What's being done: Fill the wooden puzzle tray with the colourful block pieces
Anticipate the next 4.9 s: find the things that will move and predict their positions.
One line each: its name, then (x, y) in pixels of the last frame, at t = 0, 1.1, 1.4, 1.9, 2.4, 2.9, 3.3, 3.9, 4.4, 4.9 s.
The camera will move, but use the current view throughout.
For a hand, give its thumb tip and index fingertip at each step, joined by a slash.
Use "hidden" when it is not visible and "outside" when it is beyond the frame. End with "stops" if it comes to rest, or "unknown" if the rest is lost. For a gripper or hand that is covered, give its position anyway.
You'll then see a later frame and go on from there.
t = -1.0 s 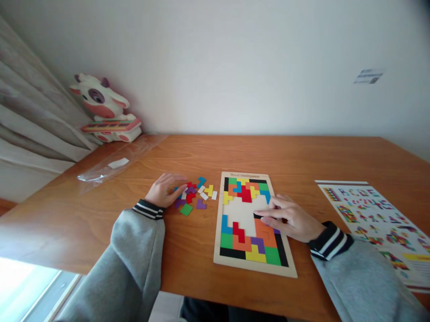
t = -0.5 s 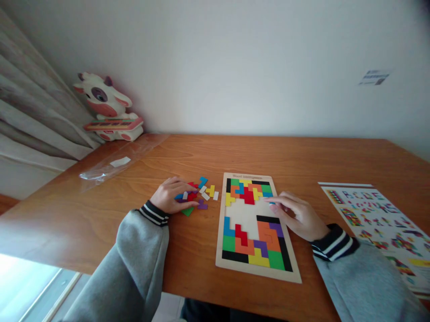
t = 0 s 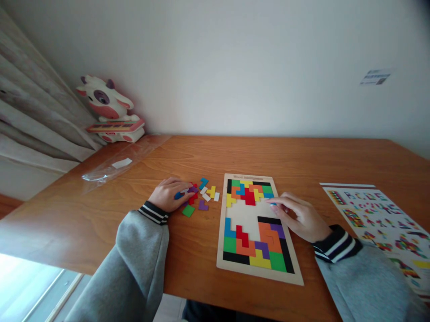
red zigzag block: (193, 199) (193, 199) (192, 197) (194, 196) (195, 195) (202, 196) (214, 191) (251, 199) (266, 188) (255, 207)
red zigzag block: (194, 187) (194, 187) (198, 192) (198, 192) (200, 192) (207, 194) (221, 190) (262, 195) (256, 184) (265, 187)
purple L-shaped block: (192, 190) (186, 184) stops
left hand: (192, 194)/(194, 187) (186, 184)/(186, 180) (196, 203)/(199, 187) (199, 201)/(200, 188) (196, 198)/(201, 190) (198, 196)/(203, 195) (210, 190)/(211, 185) (246, 202)/(241, 198) (228, 183)/(225, 180) (234, 185)/(230, 185)
right hand: (275, 208)/(265, 203) (273, 209)/(265, 206) (273, 208)/(266, 206) (273, 208)/(266, 206) (273, 209)/(266, 206) (274, 208)/(266, 205) (272, 202)/(265, 199) (257, 202)/(254, 201) (271, 191)/(264, 188) (260, 210)/(252, 204)

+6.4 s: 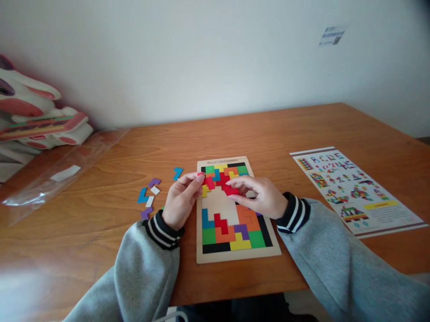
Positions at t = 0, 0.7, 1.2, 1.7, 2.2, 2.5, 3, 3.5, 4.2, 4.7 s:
red zigzag block: (230, 190) (223, 207) (225, 210) (223, 214) (225, 215) (225, 216) stops
red zigzag block: (208, 182) (207, 182) (208, 183) (208, 183) (214, 217) (215, 218) (210, 197) (216, 198) (240, 174) (223, 195)
left hand: (203, 178)/(202, 177) (203, 178)/(202, 178) (203, 178)/(202, 177) (204, 178)/(204, 177) (213, 220)/(217, 223) (215, 222)/(218, 225) (208, 198)/(206, 206) (214, 198)/(214, 202) (204, 188)/(206, 183) (218, 204)/(219, 189)
right hand: (231, 196)/(227, 188) (228, 219)/(225, 214) (228, 216)/(222, 206) (229, 221)/(222, 212) (230, 221)/(223, 213) (229, 217)/(224, 215) (235, 208)/(228, 212) (229, 204)/(224, 198) (239, 181)/(242, 178) (228, 199)/(219, 195)

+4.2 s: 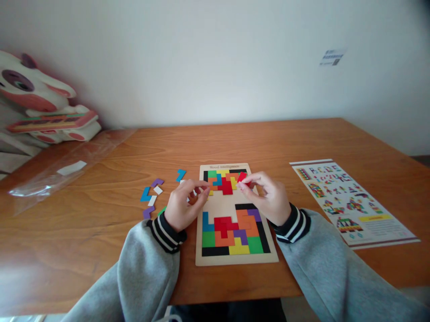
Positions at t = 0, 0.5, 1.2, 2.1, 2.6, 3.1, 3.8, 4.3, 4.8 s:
red zigzag block: (242, 179) (225, 198) (221, 200) (218, 191) (220, 191) (219, 192) (217, 190) (215, 193) (212, 194)
left hand: (207, 191)/(209, 186) (219, 207)/(221, 192) (217, 206)/(218, 197) (213, 197)/(211, 195) (215, 203)/(222, 199) (211, 202)/(221, 199) (211, 200)/(218, 195) (208, 197)/(215, 192) (163, 174)/(163, 166)
right hand: (240, 186)/(244, 183) (229, 202)/(222, 198) (229, 202)/(224, 194) (230, 198)/(224, 197) (231, 198)/(224, 196) (231, 198)/(223, 195) (231, 201)/(220, 194) (232, 197)/(222, 191) (243, 182)/(239, 176)

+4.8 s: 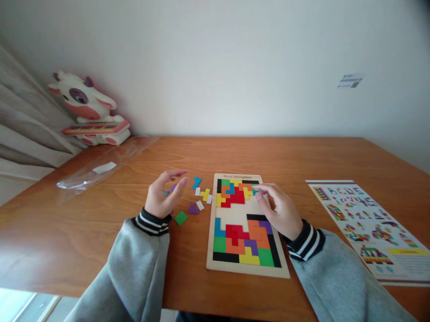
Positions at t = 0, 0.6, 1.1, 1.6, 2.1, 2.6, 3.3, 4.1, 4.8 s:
yellow T-shaped block: (205, 194) (205, 194) (204, 197) (201, 197) (202, 198) (202, 201) (203, 191) (250, 188) (268, 180)
blue L-shaped block: (197, 182) (197, 181) (198, 186) (194, 195) hidden hidden (191, 197) stops
left hand: (185, 181)/(184, 173) (205, 214)/(199, 181) (207, 206)/(209, 188) (207, 210)/(208, 189) (204, 204)/(205, 193) (205, 208)/(209, 196) (204, 195)/(204, 185) (223, 216)/(225, 203) (223, 220)/(226, 208)
right hand: (258, 195)/(254, 189) (266, 192)/(258, 185) (268, 191)/(261, 183) (268, 191)/(261, 184) (268, 192)/(260, 184) (268, 194)/(260, 185) (253, 196)/(249, 188) (252, 190)/(249, 182) (266, 185)/(267, 176)

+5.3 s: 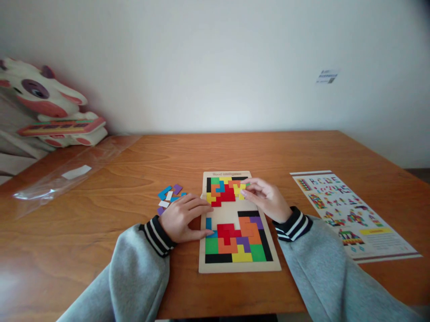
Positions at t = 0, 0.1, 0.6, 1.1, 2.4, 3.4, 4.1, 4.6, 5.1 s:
yellow T-shaped block: (243, 190) (238, 196) (232, 214) (233, 215) (234, 220) stops
left hand: (211, 232)/(214, 211) (211, 234)/(214, 212) (211, 235)/(214, 213) (212, 235)/(214, 215) (180, 206)/(185, 196) (195, 216)/(201, 203) (177, 213)/(177, 188) (174, 201)/(179, 190) (173, 202)/(181, 197)
right hand: (242, 192)/(241, 185) (238, 198)/(237, 192) (232, 213)/(231, 208) (235, 216)/(230, 210) (237, 205)/(232, 204) (251, 188)/(245, 182) (248, 190)/(242, 183) stops

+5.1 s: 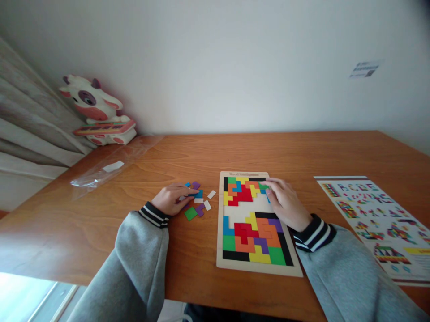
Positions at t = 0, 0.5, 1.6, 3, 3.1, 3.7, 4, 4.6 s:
blue L-shaped block: (199, 194) (201, 195) (184, 185) (184, 191) (183, 190) (183, 189) (183, 188) hidden
left hand: (192, 197)/(200, 193) (195, 200)/(201, 195) (187, 186)/(184, 183) (188, 194)/(188, 189) (188, 192)/(187, 189) (184, 190)/(188, 185) (188, 194)/(189, 182) (185, 188)/(187, 187)

